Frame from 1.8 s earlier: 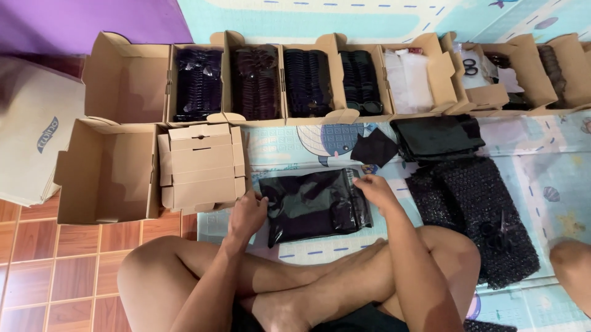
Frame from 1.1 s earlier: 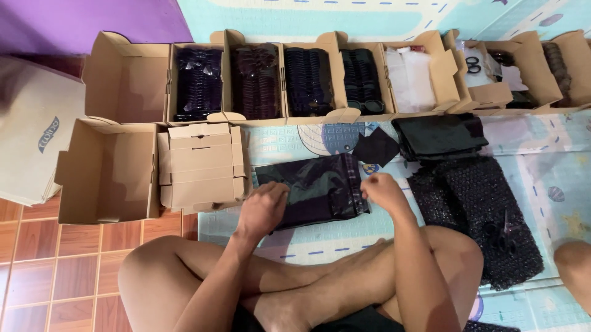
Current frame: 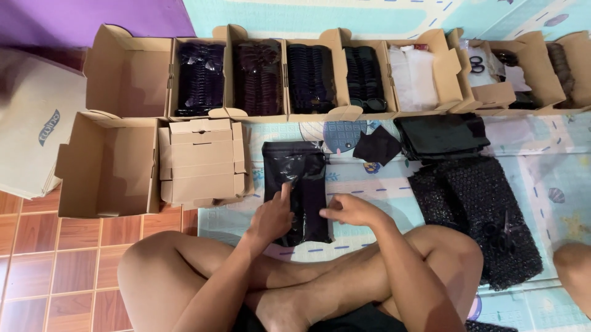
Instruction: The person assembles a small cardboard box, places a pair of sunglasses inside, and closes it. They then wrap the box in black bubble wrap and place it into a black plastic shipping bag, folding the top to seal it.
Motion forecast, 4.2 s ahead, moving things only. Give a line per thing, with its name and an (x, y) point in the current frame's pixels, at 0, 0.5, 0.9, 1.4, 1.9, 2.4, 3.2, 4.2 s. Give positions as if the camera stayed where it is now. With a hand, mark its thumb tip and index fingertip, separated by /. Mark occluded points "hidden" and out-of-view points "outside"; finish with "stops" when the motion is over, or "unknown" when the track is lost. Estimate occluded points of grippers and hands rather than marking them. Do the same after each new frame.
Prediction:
black plastic shipping bag: (296, 192) (294, 192) (302, 190) (308, 192) stops
left hand: (291, 215)/(289, 183) (278, 236)/(284, 213) (301, 225)/(303, 197) (294, 190)/(287, 185) (280, 169)/(276, 170) (278, 162)/(280, 167) (284, 163)/(291, 165) (279, 166)/(283, 160)
right hand: (321, 211)/(329, 210) (337, 235)/(341, 234) (338, 207)/(343, 205) (349, 182)/(349, 184) (336, 163)/(336, 165) (337, 159)/(336, 164) (335, 155)/(332, 162) (340, 148)/(331, 159)

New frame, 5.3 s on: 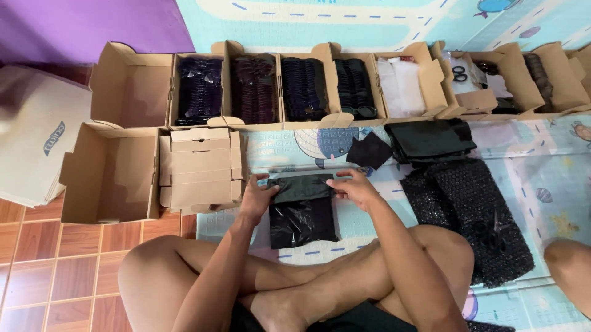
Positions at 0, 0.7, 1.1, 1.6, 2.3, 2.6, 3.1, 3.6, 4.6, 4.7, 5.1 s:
black plastic shipping bag: (302, 210) (302, 212) (300, 213) (301, 210) (302, 211) (298, 206) (295, 204) (293, 206) (305, 193) (305, 194) (299, 190)
left hand: (278, 187)/(267, 176) (279, 193)/(269, 181) (272, 192)/(258, 180) (326, 235)/(317, 196) (321, 254)/(322, 204) (297, 245)/(318, 205) (303, 229)/(306, 212) (270, 225)/(264, 231) (290, 204)/(277, 209) (289, 204)/(277, 209) (285, 199)/(272, 202)
right hand: (329, 184)/(337, 175) (329, 177)/(336, 181) (328, 186)/(330, 188) (329, 184)/(332, 188) (310, 182)/(307, 176) (322, 182)/(323, 174) (315, 208)/(327, 198) (315, 217)/(312, 216) (295, 193)/(301, 193) (296, 176)/(300, 174) (292, 163)/(288, 159)

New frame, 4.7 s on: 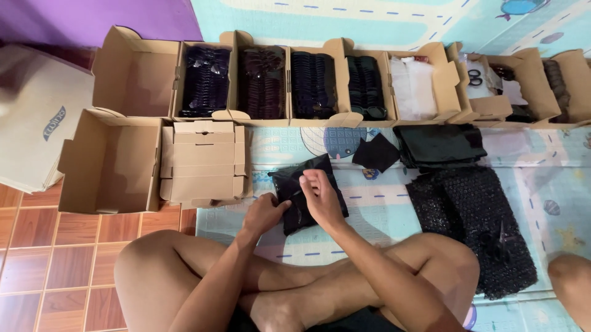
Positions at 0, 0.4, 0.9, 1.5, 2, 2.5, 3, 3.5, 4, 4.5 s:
black plastic shipping bag: (308, 194) (302, 189) (301, 193) (298, 196) (296, 195) (299, 194) (297, 193) (298, 194) (294, 200) (294, 200)
left hand: (292, 203)/(279, 207) (288, 197)/(274, 199) (282, 200)/(269, 204) (279, 200)/(268, 202) (281, 200)/(268, 203) (282, 199)/(269, 214) (287, 203)/(271, 214) (286, 208)/(274, 209) (275, 212)/(263, 218) (271, 199)/(263, 200)
right hand: (301, 176)/(305, 174) (297, 162)/(293, 158) (295, 174)/(294, 159) (325, 162)/(308, 158) (296, 183)/(292, 164) (297, 183)/(295, 163) (297, 183)/(294, 163) (297, 182)/(294, 162) (294, 189)/(295, 169) (295, 191)/(294, 169)

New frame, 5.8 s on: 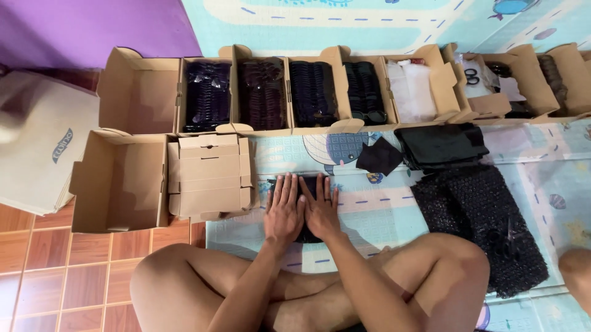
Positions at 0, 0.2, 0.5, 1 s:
right hand: (302, 199)/(301, 178) (313, 192)/(318, 174) (301, 204)/(300, 181) (300, 202)/(304, 178)

